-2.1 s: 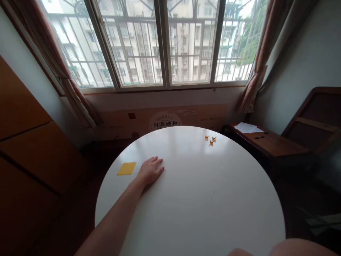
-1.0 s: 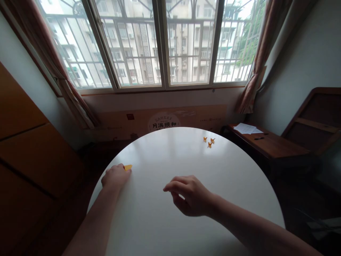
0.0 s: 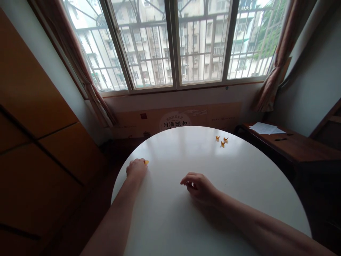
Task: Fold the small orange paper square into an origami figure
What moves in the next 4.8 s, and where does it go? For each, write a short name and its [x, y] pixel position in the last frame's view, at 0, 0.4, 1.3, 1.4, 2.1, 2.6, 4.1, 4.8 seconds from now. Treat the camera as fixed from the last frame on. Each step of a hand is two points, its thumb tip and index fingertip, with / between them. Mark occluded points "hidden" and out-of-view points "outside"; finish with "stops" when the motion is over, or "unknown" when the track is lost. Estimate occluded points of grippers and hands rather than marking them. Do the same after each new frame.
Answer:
small orange paper square: [146, 163] [146, 163] [146, 163] [146, 163] [140, 165] [139, 164] [192, 166] [200, 173]
left hand: [145, 164]/[145, 162] [146, 165]/[147, 163] [138, 164]/[139, 159] [138, 163]/[136, 159] [140, 165]/[135, 166] [140, 165]/[136, 163] [189, 161]/[191, 165] [194, 166]/[192, 167]
right hand: [190, 186]/[181, 187] [191, 187]/[182, 190] [191, 188]/[182, 190] [191, 188]/[182, 190] [191, 188]/[182, 191] [191, 188]/[182, 190] [195, 165]/[196, 166] [195, 168]/[197, 167]

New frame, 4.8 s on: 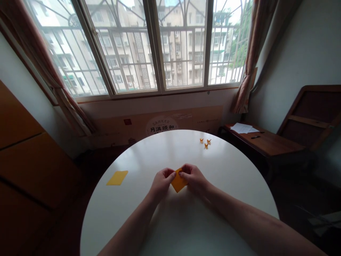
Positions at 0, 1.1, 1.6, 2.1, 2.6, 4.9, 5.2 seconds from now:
small orange paper square: [178, 181] [176, 172] [175, 173] [175, 170] [173, 171] [178, 173] [178, 166]
left hand: [178, 173]/[176, 174] [176, 172]/[174, 170] [172, 168]/[170, 169] stops
right hand: [179, 174]/[181, 173] [180, 170]/[180, 170] [183, 164]/[180, 168] [179, 169]/[177, 168] stops

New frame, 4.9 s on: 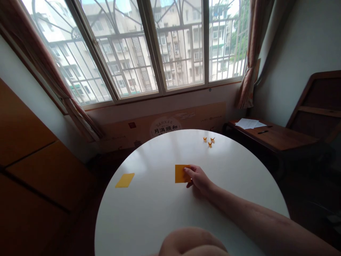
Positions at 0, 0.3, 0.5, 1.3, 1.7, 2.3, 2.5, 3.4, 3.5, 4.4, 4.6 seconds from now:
small orange paper square: [182, 174] [182, 166] [182, 173] [177, 172] [177, 175] [180, 177] [181, 177] [180, 179] [181, 179] [190, 174] [189, 176]
right hand: [183, 168]/[181, 170] [184, 168]/[181, 170] [183, 168]/[181, 169] [187, 164]/[182, 170] [181, 174]/[178, 167] [180, 176]/[179, 175] [180, 174]/[181, 174] [180, 174]/[181, 176] [181, 174]/[181, 176] [183, 167]/[181, 167] [181, 170]/[179, 170]

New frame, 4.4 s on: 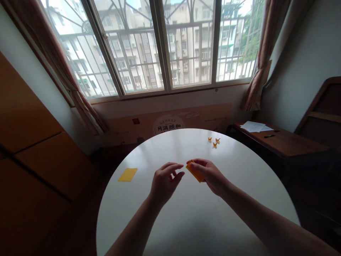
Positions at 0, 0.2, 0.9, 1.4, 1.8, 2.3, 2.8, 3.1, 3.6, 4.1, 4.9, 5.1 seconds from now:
left hand: [183, 172]/[184, 168] [185, 175]/[187, 170] [187, 176]/[188, 173] [187, 176]/[188, 172] [186, 176]/[188, 173] [186, 172]/[187, 174] [185, 172]/[185, 177] [186, 173]/[187, 177] [177, 166]/[179, 167] [173, 165]/[175, 167] [182, 172]/[183, 176] [182, 170]/[183, 175]
right hand: [189, 164]/[186, 164] [188, 167]/[184, 167] [188, 171]/[185, 169] [188, 172]/[186, 170] [188, 173]/[185, 169] [188, 174]/[187, 169] [191, 168]/[187, 171] [189, 169]/[187, 172] [189, 166]/[188, 170] stops

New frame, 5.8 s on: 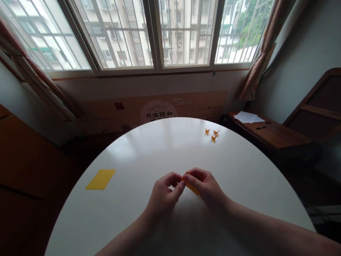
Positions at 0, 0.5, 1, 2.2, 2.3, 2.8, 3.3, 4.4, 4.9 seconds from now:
small orange paper square: [191, 186] [192, 195] [199, 193] [203, 194] stops
left hand: [187, 181]/[186, 185] [188, 184]/[186, 187] [190, 194]/[191, 193] [187, 195]/[193, 194] [187, 195]/[192, 193] [187, 194]/[191, 194] [188, 195]/[192, 194] stops
right hand: [184, 175]/[184, 180] [187, 183]/[188, 189] [190, 187]/[193, 193] [192, 193]/[195, 195] [191, 193]/[195, 195] [193, 189]/[196, 194] stops

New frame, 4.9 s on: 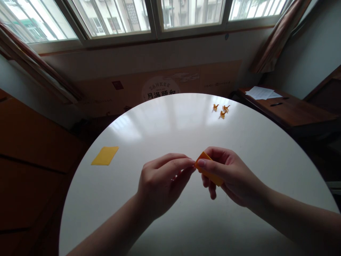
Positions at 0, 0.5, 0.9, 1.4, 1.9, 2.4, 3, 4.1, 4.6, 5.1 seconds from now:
small orange paper square: [208, 169] [208, 169] [207, 169] [204, 171] [205, 174] [205, 178] [208, 170] [200, 172] [201, 175] [194, 171]
left hand: [192, 169]/[198, 166] [190, 167]/[195, 165] [197, 169]/[196, 170] [194, 168]/[193, 172] [194, 168]/[193, 173] [194, 168]/[193, 172] [187, 164]/[189, 162] [192, 165]/[192, 169] [190, 166]/[191, 170] [187, 159]/[186, 165]
right hand: [199, 165]/[202, 168] [198, 167]/[203, 168] [197, 170]/[199, 170] [197, 161]/[197, 163] [199, 158]/[198, 164] [199, 153]/[196, 159] [198, 162]/[200, 164] [188, 172]/[193, 176] [192, 166]/[192, 168] [190, 166]/[191, 169]

